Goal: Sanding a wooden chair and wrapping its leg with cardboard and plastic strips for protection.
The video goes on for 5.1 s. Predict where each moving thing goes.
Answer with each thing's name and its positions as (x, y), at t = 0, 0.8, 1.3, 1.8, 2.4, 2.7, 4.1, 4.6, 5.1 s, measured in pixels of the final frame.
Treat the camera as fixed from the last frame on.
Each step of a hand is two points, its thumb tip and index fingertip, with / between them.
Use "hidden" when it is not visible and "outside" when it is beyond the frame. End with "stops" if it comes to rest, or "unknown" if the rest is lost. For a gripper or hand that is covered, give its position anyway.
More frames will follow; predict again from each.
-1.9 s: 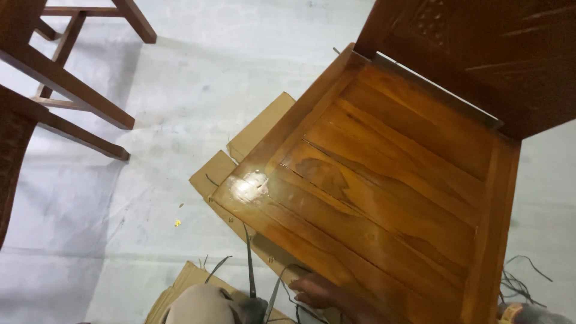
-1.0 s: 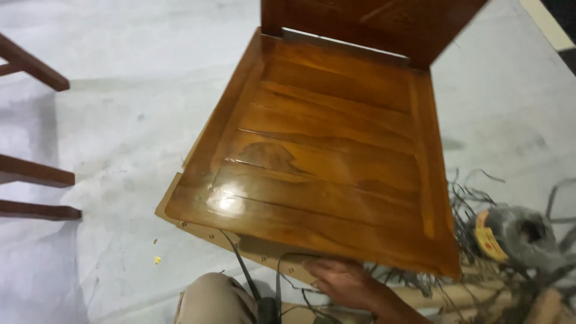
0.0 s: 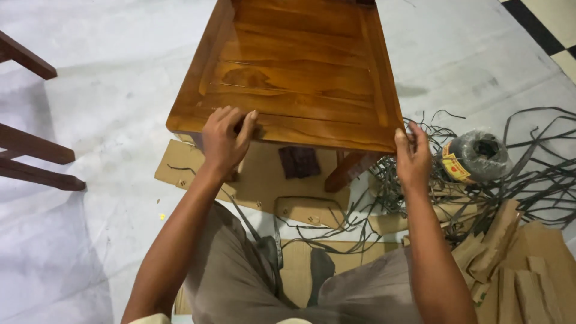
glossy wooden chair: (292, 72) (287, 64) (285, 63) (284, 67) (277, 76) stops
bunch of black plastic strips: (315, 225) (315, 225) (315, 225) (315, 225) (315, 225) (333, 214) (331, 209) (366, 197) (371, 202)
left hand: (254, 113)/(247, 119) (250, 105)/(245, 115) (252, 101)/(245, 114) (322, 158)/(315, 158) (346, 217)/(348, 211) (329, 201)/(328, 199) (309, 206)/(306, 188) (310, 199)/(304, 192) (314, 225)/(318, 209)
right hand: (399, 134)/(407, 124) (407, 119)/(393, 111) (404, 120)/(392, 113) (405, 134)/(390, 130) (374, 217)/(377, 217) (357, 219)/(365, 208) (373, 228)/(370, 223) (434, 211)/(437, 210) (414, 240)/(417, 235)

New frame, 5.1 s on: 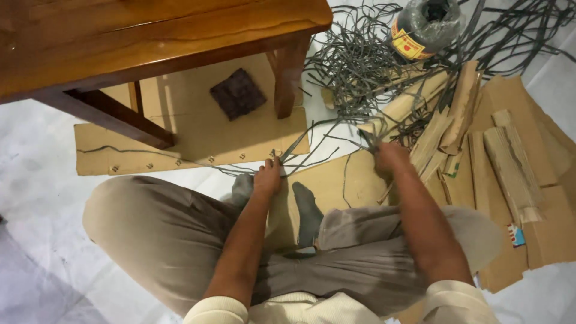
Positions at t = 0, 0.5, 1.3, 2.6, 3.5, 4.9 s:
glossy wooden chair: (148, 27) (148, 27) (148, 27) (148, 27) (148, 27) (135, 23)
long cardboard strip: (430, 144) (430, 144) (430, 144) (504, 133) (309, 91) (270, 93)
bunch of black plastic strips: (328, 133) (320, 153) (346, 170) (340, 171) (340, 171) hidden
left hand: (277, 175)/(276, 158) (299, 181)/(298, 170) (307, 178)/(305, 173) (330, 164)/(330, 160) (271, 121)/(264, 105) (112, 127)/(58, 134)
right hand: (377, 157)/(379, 152) (326, 162)/(332, 155) (366, 170)/(367, 169) (464, 154)/(480, 147) (322, 89)/(318, 97) (265, 95)/(271, 69)

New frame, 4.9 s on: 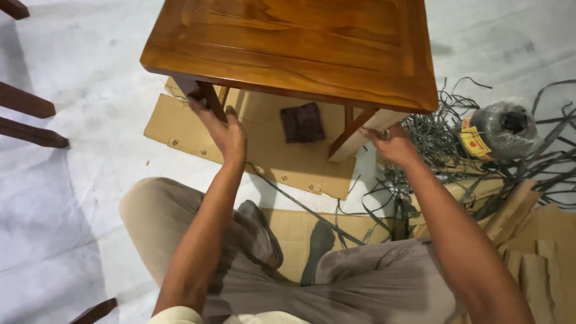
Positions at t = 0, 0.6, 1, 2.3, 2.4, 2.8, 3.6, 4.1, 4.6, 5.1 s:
glossy wooden chair: (292, 38) (279, 24) (277, 25) (286, 38) stops
long cardboard strip: (367, 133) (328, 129) (306, 126) (293, 134) stops
short black plastic strip: hidden hidden hidden hidden hidden hidden (376, 195) (369, 196) (358, 193) (361, 193)
left hand: (231, 109)/(191, 97) (191, 72)/(153, 50) (184, 54)/(159, 35) (310, 152)/(279, 117) (309, 158)/(276, 129) (308, 171)/(300, 178) (326, 208)/(322, 205) (331, 201)/(327, 199) (328, 200)/(323, 199) (325, 197)/(320, 196)
right hand: (363, 133)/(376, 113) (322, 127)/(340, 117) (298, 123)/(315, 110) (305, 156)/(317, 132) (308, 161)/(321, 136) (357, 186)/(365, 178) (395, 181)/(399, 172) (383, 183)/(386, 179) (376, 186)/(378, 189) (392, 173)/(396, 168)

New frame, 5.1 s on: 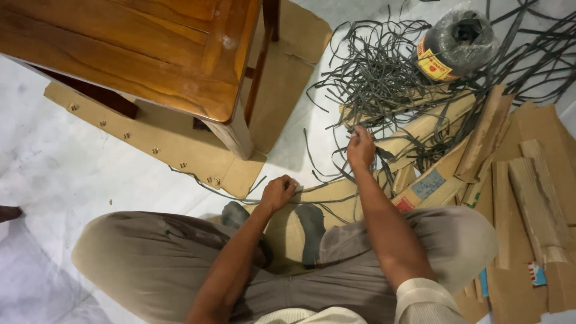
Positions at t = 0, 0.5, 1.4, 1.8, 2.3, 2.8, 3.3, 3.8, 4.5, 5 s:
long cardboard strip: (234, 137) (234, 137) (234, 137) (234, 137) (239, 133) (234, 135) (230, 132) (222, 140) (216, 135) (210, 140)
short black plastic strip: (333, 164) (317, 147) (288, 147) (293, 106) (262, 146) (248, 148) (243, 139) (206, 120) (211, 145) (216, 145)
left hand: (296, 183)/(292, 184) (305, 163)/(301, 152) (263, 155)/(266, 153) (233, 157)/(201, 139) (247, 134)/(216, 118) (242, 135)/(217, 117) (232, 149)/(212, 113) (206, 115)/(213, 111) (212, 148)/(216, 149) (216, 148)/(216, 144)
right hand: (353, 133)/(356, 126) (323, 121)/(326, 111) (304, 141)/(309, 143) (297, 98)/(300, 102) (255, 129)/(250, 124) (216, 155)/(219, 117) (216, 145)/(216, 123) (218, 142)/(217, 119) (220, 141)/(217, 121) (233, 144)/(240, 125)

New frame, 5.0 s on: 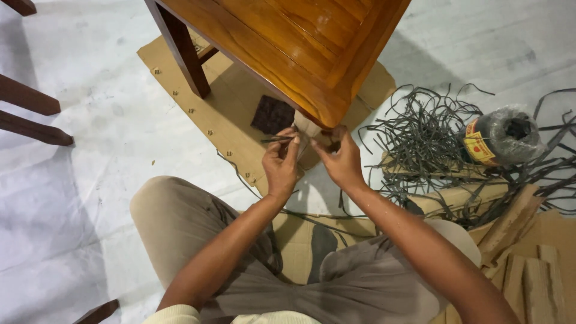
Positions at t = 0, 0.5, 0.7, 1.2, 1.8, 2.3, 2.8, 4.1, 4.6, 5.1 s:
short black plastic strip: (292, 138) (307, 145) (307, 148) (307, 152) (304, 146) (304, 143) (304, 143) (300, 136) (301, 142) (303, 145)
left hand: (295, 141)/(295, 137) (303, 153)/(302, 148) (305, 160)/(305, 155) (312, 168)/(312, 161) (306, 157)/(302, 149) (304, 150)/(303, 152) (303, 151)/(300, 152) (302, 145)/(302, 143) (299, 152)/(299, 144) (302, 165)/(297, 161)
right hand: (313, 143)/(324, 129) (316, 150)/(315, 152) (314, 149)/(311, 150) (312, 148)/(311, 151) (310, 150)/(307, 150) (314, 151)/(313, 152) (314, 153)/(310, 144) (311, 147)/(313, 141) (312, 152)/(310, 146) (312, 155)/(310, 147)

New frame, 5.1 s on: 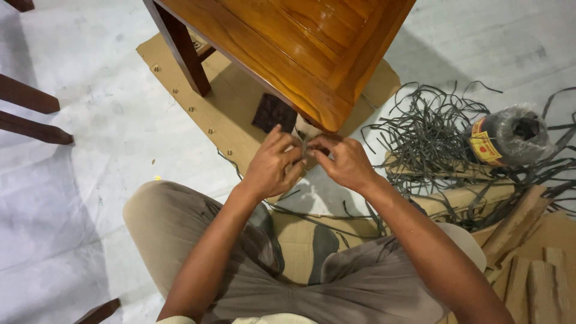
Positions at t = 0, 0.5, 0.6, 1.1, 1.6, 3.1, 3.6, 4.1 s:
left hand: (303, 163)/(297, 159) (294, 149)/(288, 151) (292, 147)/(285, 149) (289, 134)/(282, 136) (288, 136)/(288, 133) (293, 135)/(300, 142) (302, 141)/(303, 147) (302, 139)/(304, 144)
right hand: (312, 153)/(311, 145) (319, 149)/(321, 143) (321, 147)/(324, 142) (325, 141)/(330, 138) (327, 143)/(328, 138) (312, 152)/(309, 145) (311, 155)/(309, 149) (312, 146)/(309, 146)

